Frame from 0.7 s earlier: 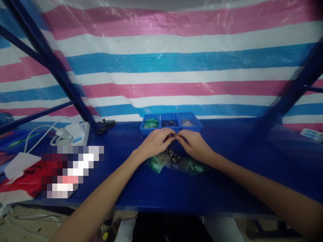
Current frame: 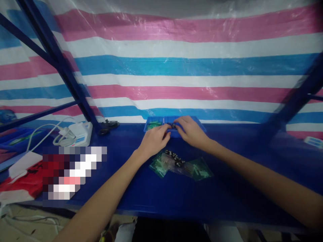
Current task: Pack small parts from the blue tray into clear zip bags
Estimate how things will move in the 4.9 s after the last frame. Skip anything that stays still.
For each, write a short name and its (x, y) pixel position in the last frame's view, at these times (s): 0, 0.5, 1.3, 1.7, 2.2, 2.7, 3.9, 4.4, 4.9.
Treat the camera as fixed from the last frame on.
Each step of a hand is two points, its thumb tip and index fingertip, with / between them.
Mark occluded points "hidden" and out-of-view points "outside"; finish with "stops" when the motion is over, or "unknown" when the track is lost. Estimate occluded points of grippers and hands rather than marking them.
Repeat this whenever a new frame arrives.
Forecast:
left hand: (169, 133)/(171, 129) (170, 155)/(172, 151) (170, 153)/(172, 151) (170, 154)/(172, 152) (176, 145)/(173, 146) (178, 147)/(178, 145) (181, 142)/(181, 142) (179, 140)/(180, 140) (178, 144)/(177, 145)
right hand: (177, 126)/(173, 124) (176, 153)/(175, 156) (177, 153)/(177, 156) (177, 153)/(176, 156) (177, 150)/(177, 149) (180, 145)/(181, 146) (180, 140)/(182, 147) (180, 143)/(181, 146) (180, 141)/(181, 142)

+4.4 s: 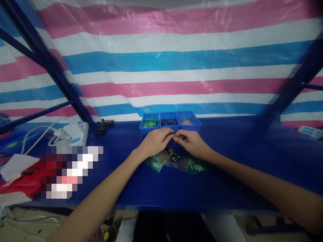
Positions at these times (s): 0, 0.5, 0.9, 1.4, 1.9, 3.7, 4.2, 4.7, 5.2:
small black part: (174, 136) (173, 135) (174, 135) (176, 136) (170, 120) hidden hidden hidden hidden
small black part: hidden hidden hidden hidden hidden hidden (167, 146) (166, 144) (169, 139)
left hand: (173, 135)/(175, 135) (172, 139)/(172, 140) (175, 139)/(172, 142) (175, 136)/(169, 141) (166, 129)/(165, 132) (167, 149)/(169, 147) (167, 148)/(169, 147) (166, 146)/(168, 145) (169, 141)/(170, 140)
right hand: (174, 138)/(175, 141) (174, 137)/(175, 138) (176, 135)/(174, 135) (174, 138)/(175, 140) (170, 120)/(171, 122) unknown

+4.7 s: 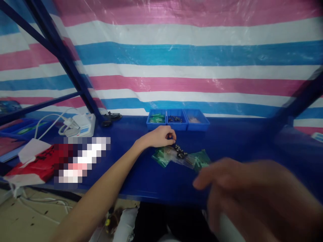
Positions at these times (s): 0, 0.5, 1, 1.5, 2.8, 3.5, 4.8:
small black part: (174, 140) (177, 135) (181, 137) (183, 136) (182, 133) (184, 133) hidden
left hand: (173, 141)/(176, 141) (177, 137)/(178, 136) (183, 140)/(182, 137) (182, 135)/(183, 133) (180, 134)/(179, 138) (184, 135)/(182, 138) (173, 143)/(171, 143)
right hand: (222, 215)/(210, 191) (186, 137)/(181, 137) (182, 138)/(181, 140) (183, 139)/(182, 140) (184, 134)/(186, 135) (186, 133)/(183, 134) (181, 142)/(179, 144)

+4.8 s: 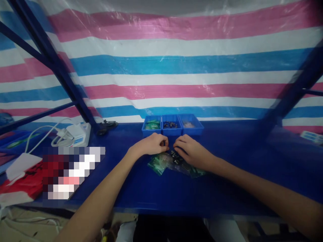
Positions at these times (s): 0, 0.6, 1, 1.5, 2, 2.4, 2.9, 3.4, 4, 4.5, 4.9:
small black part: hidden hidden hidden (176, 141) (176, 139) (177, 138) (178, 138) (178, 137) (178, 137) (174, 126) hidden
left hand: (169, 149)/(167, 150) (166, 146)/(166, 148) (167, 142)/(167, 146) (175, 138)/(177, 142) (175, 136)/(177, 139) (177, 141)/(177, 140) (177, 138)/(177, 142) (176, 139)/(180, 137) (178, 139)/(177, 141) (170, 132)/(171, 130) (169, 139)/(171, 136)
right hand: (176, 148)/(174, 150) (177, 147)/(175, 149) (178, 145)/(175, 145) (177, 143)/(175, 143) (177, 140)/(177, 144) (179, 138)/(180, 143) (181, 139)/(178, 139) (179, 139)/(180, 143) (181, 138)/(178, 137) (175, 128)/(175, 129) (173, 140)/(173, 140)

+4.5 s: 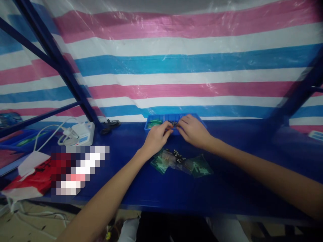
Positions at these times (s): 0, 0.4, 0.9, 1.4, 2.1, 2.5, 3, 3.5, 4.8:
left hand: (172, 131)/(174, 129) (171, 138)/(173, 135) (171, 151)/(171, 149) (169, 146)/(172, 146) (180, 137)/(179, 139) (178, 139)/(180, 136) (179, 139)/(175, 139) (180, 138)/(178, 137) (181, 139)/(181, 135)
right hand: (177, 128)/(178, 128) (176, 139)/(175, 139) (176, 149)/(175, 151) (177, 147)/(176, 150) (179, 142)/(180, 144) (181, 137)/(183, 143) (181, 138)/(180, 141) (182, 135)/(182, 140) (182, 134)/(183, 141)

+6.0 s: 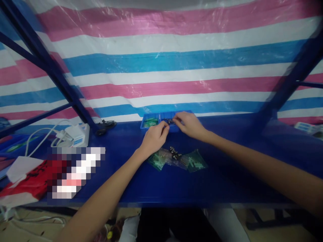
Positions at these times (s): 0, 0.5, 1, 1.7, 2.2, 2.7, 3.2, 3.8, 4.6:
small black part: hidden hidden hidden hidden hidden (176, 139) (178, 137) (178, 136) (179, 132)
left hand: (169, 128)/(169, 130) (171, 149)/(173, 147) (171, 149)/(172, 147) (171, 147)/(173, 148) (170, 147)/(172, 146) (172, 140)/(177, 140) (177, 139)/(178, 136) (176, 137)/(178, 135) (178, 133)/(179, 137)
right hand: (174, 121)/(174, 124) (177, 140)/(177, 143) (176, 147)/(175, 149) (176, 147)/(176, 149) (177, 144)/(176, 146) (179, 141)/(178, 143) (180, 140)/(179, 141) (179, 138)/(180, 141) (181, 134)/(180, 135)

